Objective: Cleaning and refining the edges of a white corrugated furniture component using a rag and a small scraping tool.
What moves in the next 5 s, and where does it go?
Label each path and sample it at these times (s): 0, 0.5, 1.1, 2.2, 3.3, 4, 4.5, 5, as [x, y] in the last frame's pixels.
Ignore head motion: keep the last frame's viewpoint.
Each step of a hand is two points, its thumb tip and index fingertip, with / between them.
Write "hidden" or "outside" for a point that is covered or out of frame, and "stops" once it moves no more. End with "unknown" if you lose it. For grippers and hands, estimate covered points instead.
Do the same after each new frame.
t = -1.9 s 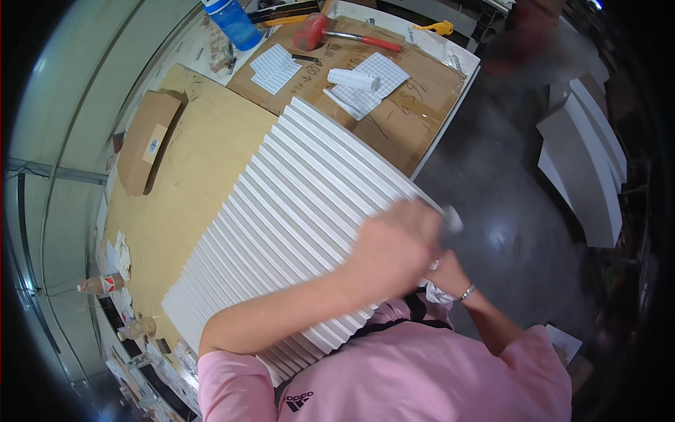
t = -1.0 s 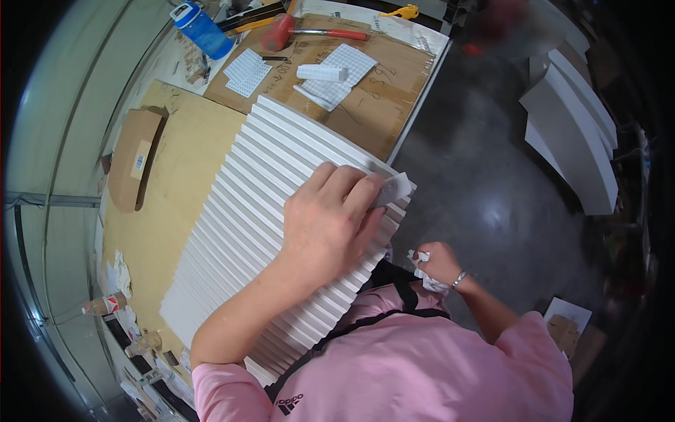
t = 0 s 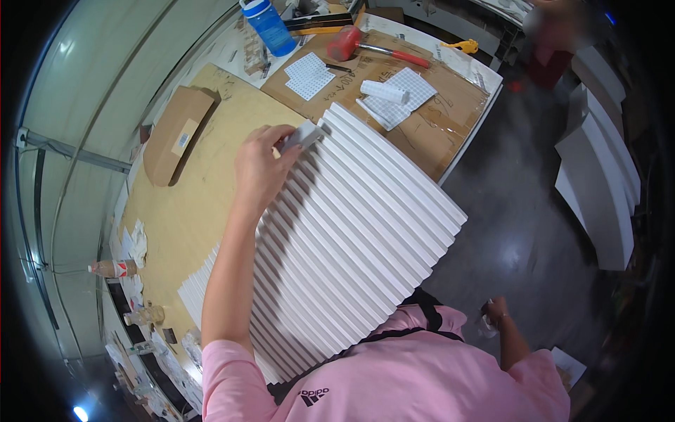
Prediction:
small white scraping block: [302, 136] [312, 116] [307, 113] [318, 154] [258, 137] [280, 144] [276, 162] [259, 169]
crumpled white rag: [487, 322] [473, 309] [477, 321] [470, 325] [467, 319] [458, 342] [466, 333] [476, 322]
left hand: [294, 147]/[289, 130] [302, 127]/[300, 108] [297, 120]/[300, 108] [302, 163]/[301, 144] [263, 151]/[259, 136] [273, 151]/[273, 135] [261, 167]/[263, 150] [247, 176]/[249, 161]
right hand: [483, 309]/[483, 311] [467, 301]/[467, 299] [469, 312]/[472, 312] [462, 313]/[464, 313] [459, 309]/[459, 309] [454, 330]/[454, 329] [447, 357]/[446, 356] [482, 314]/[482, 310]

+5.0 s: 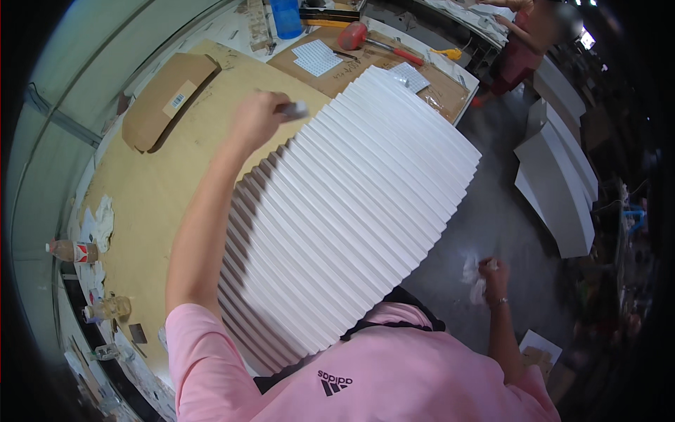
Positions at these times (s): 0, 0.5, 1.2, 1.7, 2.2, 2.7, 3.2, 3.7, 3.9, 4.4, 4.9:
small white scraping block: [292, 111] [421, 202] [455, 202] [465, 189] [455, 145] [471, 156] [477, 145] [407, 120] [350, 136] [409, 221] [445, 230]
crumpled white rag: [476, 280] [451, 306] [443, 322] [443, 319] [443, 316] [441, 314] [439, 316] [493, 239] [442, 205] [465, 247] [468, 291]
left hand: [280, 116]/[282, 102] [395, 206]/[415, 187] [435, 191]/[457, 182] [453, 176]/[466, 169] [442, 155]/[457, 142] [458, 148]/[471, 139] [466, 139]/[473, 128] [400, 127]/[398, 109] [336, 151]/[339, 128] [391, 228]/[407, 205] [422, 224]/[445, 221]
right hand: [480, 271]/[479, 267] [451, 295]/[450, 293] [442, 309]/[442, 309] [440, 307]/[440, 309] [440, 306]/[442, 308] [439, 306]/[441, 308] [436, 311]/[437, 312] [495, 237]/[499, 224] [443, 241]/[441, 220] [465, 268]/[462, 250] [473, 295]/[475, 282]

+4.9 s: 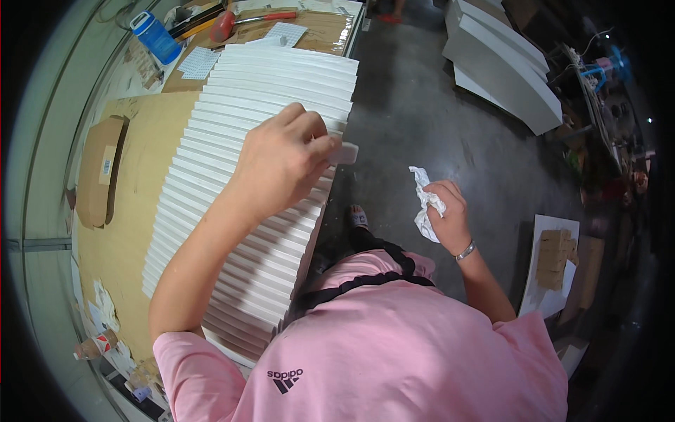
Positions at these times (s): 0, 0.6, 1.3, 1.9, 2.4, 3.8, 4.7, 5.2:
small white scraping block: [341, 153] [296, 125] [314, 180] [334, 172] [189, 141] [160, 166] [164, 180] [159, 199]
crumpled white rag: [426, 204] [421, 206] [395, 180] [412, 197] [399, 179] [316, 145] stops
left hand: [316, 158]/[334, 143] [282, 141]/[288, 119] [293, 197]/[302, 173] [311, 185]/[325, 170] [186, 163]/[177, 143] [161, 177]/[156, 163] [158, 192]/[154, 177] [153, 212]/[149, 196]
right hand: [435, 206]/[428, 191] [429, 207]/[420, 193] [406, 195]/[393, 179] [419, 207]/[411, 192] [406, 189]/[397, 166] [328, 181]/[313, 164] [332, 179]/[314, 163] [331, 177]/[313, 163]

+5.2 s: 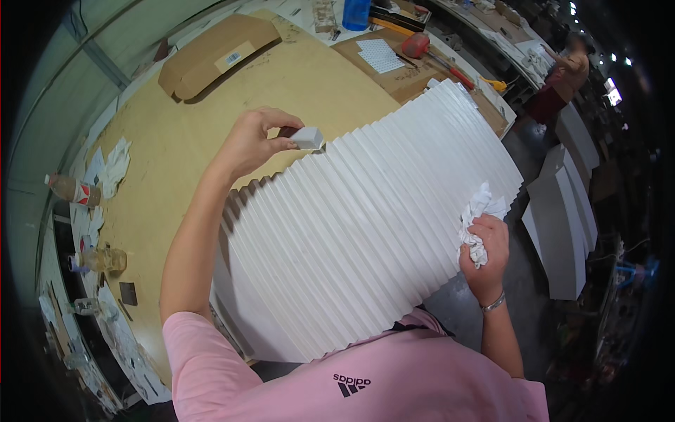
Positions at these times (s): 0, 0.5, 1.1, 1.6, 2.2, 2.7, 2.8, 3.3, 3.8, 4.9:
small white scraping block: [305, 138] [299, 146] [311, 129] [279, 119] [277, 162] [252, 158] [247, 165] [231, 177] [216, 191] [382, 330]
crumpled white rag: [479, 219] [480, 219] [481, 218] [481, 220] [483, 217] [484, 217] [483, 217] [485, 216] [485, 219] [486, 262]
left hand: [288, 143]/[297, 126] [282, 151]/[290, 133] [295, 137]/[301, 119] [268, 132]/[271, 115] [260, 165]/[270, 146] [237, 167]/[247, 147] [233, 172]/[243, 153] [217, 184]/[226, 166] [204, 199]/[211, 181] [380, 341]/[377, 334]
right hand: [469, 247]/[473, 231] [470, 246]/[474, 230] [471, 246]/[475, 230] [470, 245]/[475, 230] [475, 243]/[477, 227] [475, 240]/[478, 227] [476, 239]/[479, 226] [479, 237]/[481, 223] [481, 239]/[482, 225] [483, 266]/[487, 260]

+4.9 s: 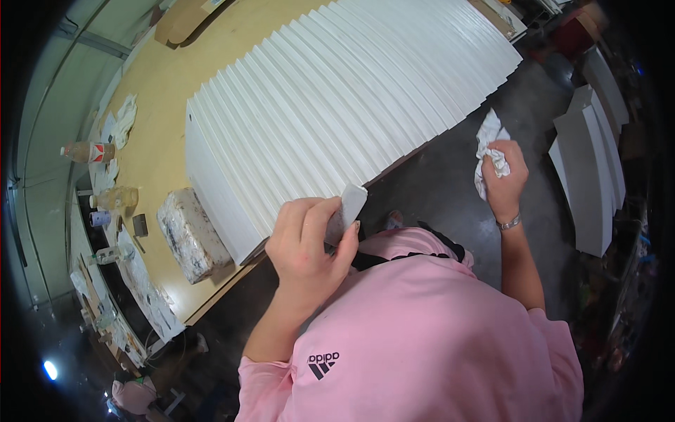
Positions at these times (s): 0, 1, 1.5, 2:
small white scraping block: [347, 208] [373, 203] [380, 172] [404, 168]
crumpled white rag: [490, 153] [471, 232] [467, 239] [465, 245]
left hand: [348, 226]/[336, 208] [369, 213]/[363, 202] [380, 193]/[381, 175] [395, 184]/[401, 164]
right hand: [488, 159]/[492, 151] [468, 224]/[472, 218] [464, 230]/[467, 224] [463, 238]/[466, 231]

